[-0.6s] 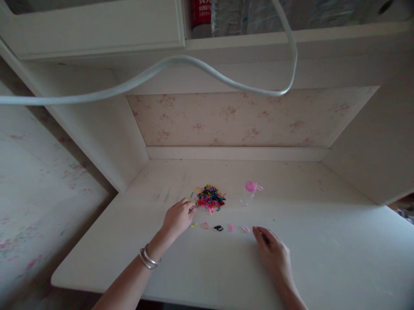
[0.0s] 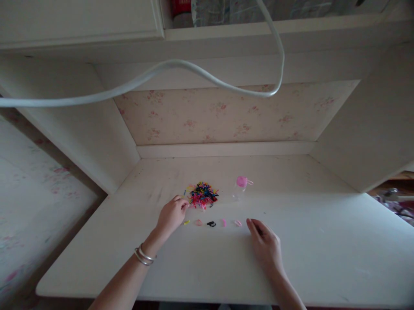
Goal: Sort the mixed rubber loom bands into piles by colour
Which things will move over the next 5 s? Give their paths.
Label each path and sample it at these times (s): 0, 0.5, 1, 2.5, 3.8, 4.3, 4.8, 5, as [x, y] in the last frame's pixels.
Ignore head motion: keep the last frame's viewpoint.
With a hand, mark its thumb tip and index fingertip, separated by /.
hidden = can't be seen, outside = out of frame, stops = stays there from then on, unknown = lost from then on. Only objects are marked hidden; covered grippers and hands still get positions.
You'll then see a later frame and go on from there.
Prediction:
light pink loom band: [190, 205] [189, 204] [235, 224] hidden hidden hidden hidden hidden
pale translucent loom band: hidden hidden hidden [203, 210] [191, 240] [187, 238] [157, 222] [157, 219]
left hand: [187, 205]/[189, 207] [187, 204]/[188, 206] [232, 225]/[235, 227] [167, 237]/[171, 235] [190, 249]/[193, 244] [182, 245]/[188, 241] [153, 227]/[155, 225] [153, 226]/[155, 223]
right hand: [250, 221]/[247, 224] [249, 222]/[246, 224] [250, 222]/[247, 224] [206, 214]/[205, 213] [189, 244]/[191, 252] [191, 247]/[186, 250] [206, 224]/[203, 230] [206, 213]/[203, 217]

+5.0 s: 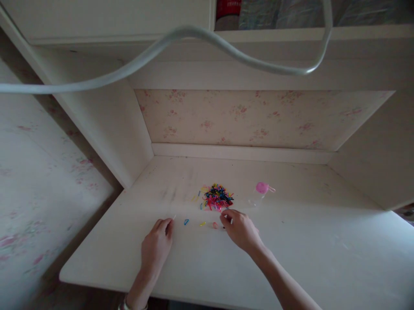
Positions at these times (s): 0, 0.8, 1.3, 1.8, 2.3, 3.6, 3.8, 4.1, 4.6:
pink loom band: hidden [208, 207] [234, 214] [251, 230] [252, 229] [252, 229] [252, 229] hidden hidden
left hand: [171, 225]/[172, 222] [170, 227]/[172, 225] [171, 227]/[173, 223] [173, 227]/[173, 225] [173, 227]/[173, 225] [165, 223]/[162, 222] stops
right hand: [225, 217]/[222, 220] [209, 209]/[210, 214] [236, 214]/[233, 219] [256, 234]/[250, 234] [256, 240]/[250, 239] [260, 240]/[254, 238] [259, 232]/[254, 230] [263, 232]/[257, 230] [268, 230]/[264, 231]

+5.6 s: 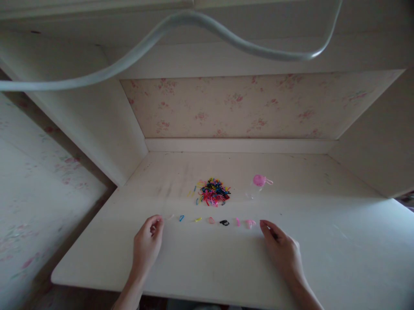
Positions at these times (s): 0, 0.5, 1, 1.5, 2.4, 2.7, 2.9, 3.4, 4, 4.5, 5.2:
pale pink loom band: hidden hidden hidden [223, 195] [220, 236] [220, 239] [220, 243] [172, 218] hidden hidden hidden
left hand: [162, 221]/[161, 219] [162, 220]/[162, 219] [162, 220]/[163, 219] [162, 220]/[163, 219] [222, 242]/[223, 243] [224, 246]/[226, 252] [219, 243]/[221, 253] [170, 221]/[169, 221] [187, 217]/[187, 218] [200, 204]/[199, 205] [192, 208]/[193, 209]
right hand: [263, 224]/[260, 225] [233, 206]/[231, 205] [221, 198]/[218, 195] [226, 196]/[225, 197] [224, 236]/[221, 247] [223, 240]/[221, 248] [224, 241]/[219, 247] [243, 244]/[240, 243] [237, 246]/[234, 245] [240, 245]/[235, 242] [238, 249]/[233, 244]

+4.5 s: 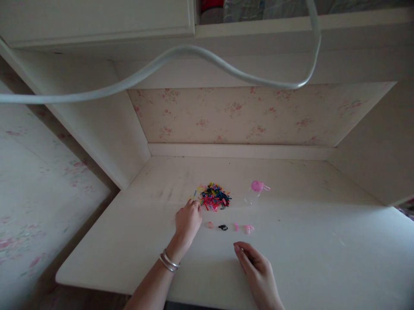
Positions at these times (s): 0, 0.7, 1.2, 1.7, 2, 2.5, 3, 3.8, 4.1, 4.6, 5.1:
yellow loom band: [196, 201] [196, 207] [197, 224] [195, 224] [195, 224] [195, 224] hidden hidden hidden hidden hidden
yellow loom band: hidden hidden hidden hidden hidden [197, 197] [197, 223] hidden hidden hidden hidden
yellow loom band: hidden hidden hidden [190, 198] [190, 198] [190, 198] [190, 198] [190, 198] [189, 198] [196, 222] hidden
left hand: [199, 209]/[199, 210] [192, 212]/[193, 213] [192, 229]/[195, 230] [176, 242]/[180, 239] [176, 244]/[181, 242] [177, 245]/[183, 243] [180, 246]/[185, 243] [186, 206]/[187, 206] [187, 198]/[187, 200] [193, 222]/[194, 224] [190, 210]/[190, 211]
right hand: [236, 250]/[232, 247] [235, 254]/[231, 250] [234, 254]/[230, 250] [213, 225]/[210, 227] [199, 202]/[198, 202] [198, 201]/[199, 203] [202, 223]/[202, 230] [254, 249]/[250, 244] [251, 249]/[246, 244] [251, 249]/[246, 245] [249, 249]/[244, 247]

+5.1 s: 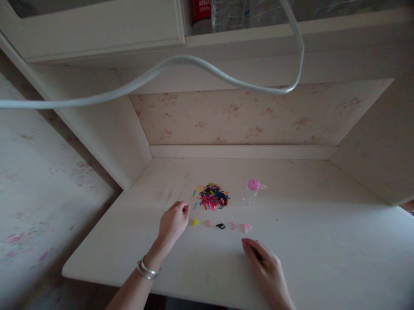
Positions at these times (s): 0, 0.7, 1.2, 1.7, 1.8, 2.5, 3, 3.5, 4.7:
yellow loom band: [192, 200] [192, 201] [196, 222] hidden hidden hidden hidden hidden hidden
light blue loom band: [195, 207] [195, 207] [195, 207] [195, 207] [195, 207] [192, 209] [183, 219] hidden hidden
blue loom band: [194, 193] [194, 193] [194, 193] [194, 193] [194, 193] [194, 193] [194, 193] [194, 193] [185, 219]
left hand: [188, 209]/[189, 210] [190, 205]/[191, 207] [193, 223]/[196, 223] [180, 247]/[183, 245] [181, 248]/[184, 245] [180, 253]/[185, 251] [181, 253]/[186, 250] [189, 202]/[190, 202] [182, 221]/[184, 222]
right hand: [245, 246]/[241, 245] [246, 246]/[240, 242] [244, 245]/[239, 242] [207, 225]/[204, 231] [202, 219]/[200, 225] [190, 212]/[189, 217] [187, 223]/[186, 231] [232, 246]/[230, 245] [234, 244]/[232, 250]

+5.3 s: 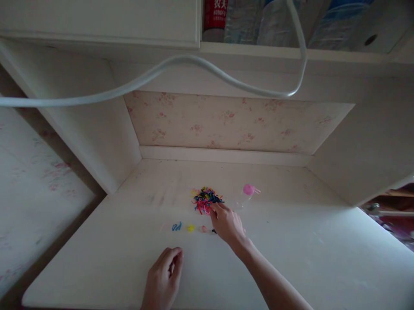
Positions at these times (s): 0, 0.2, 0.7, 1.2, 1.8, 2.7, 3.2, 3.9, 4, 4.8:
blue loom band: hidden hidden [210, 205] [216, 205] [193, 215] hidden hidden hidden hidden hidden
blue loom band: hidden hidden hidden hidden hidden hidden [196, 205] [190, 206] [186, 207] [178, 226]
left hand: [182, 257]/[184, 255] [181, 256]/[184, 256] [182, 258]/[185, 258] [183, 259]/[186, 259] [185, 260]/[187, 262] [185, 249]/[188, 251] [195, 210]/[196, 208] [186, 208]/[187, 209] [182, 210]/[183, 210] [180, 246]/[183, 245]
right hand: [214, 211]/[211, 210] [209, 207]/[208, 207] [213, 206]/[210, 207] [219, 205]/[216, 206] [196, 216]/[194, 219] [242, 250]/[239, 246] [251, 249]/[247, 246] [253, 249]/[248, 246] [253, 250]/[247, 246] [230, 241]/[226, 242]

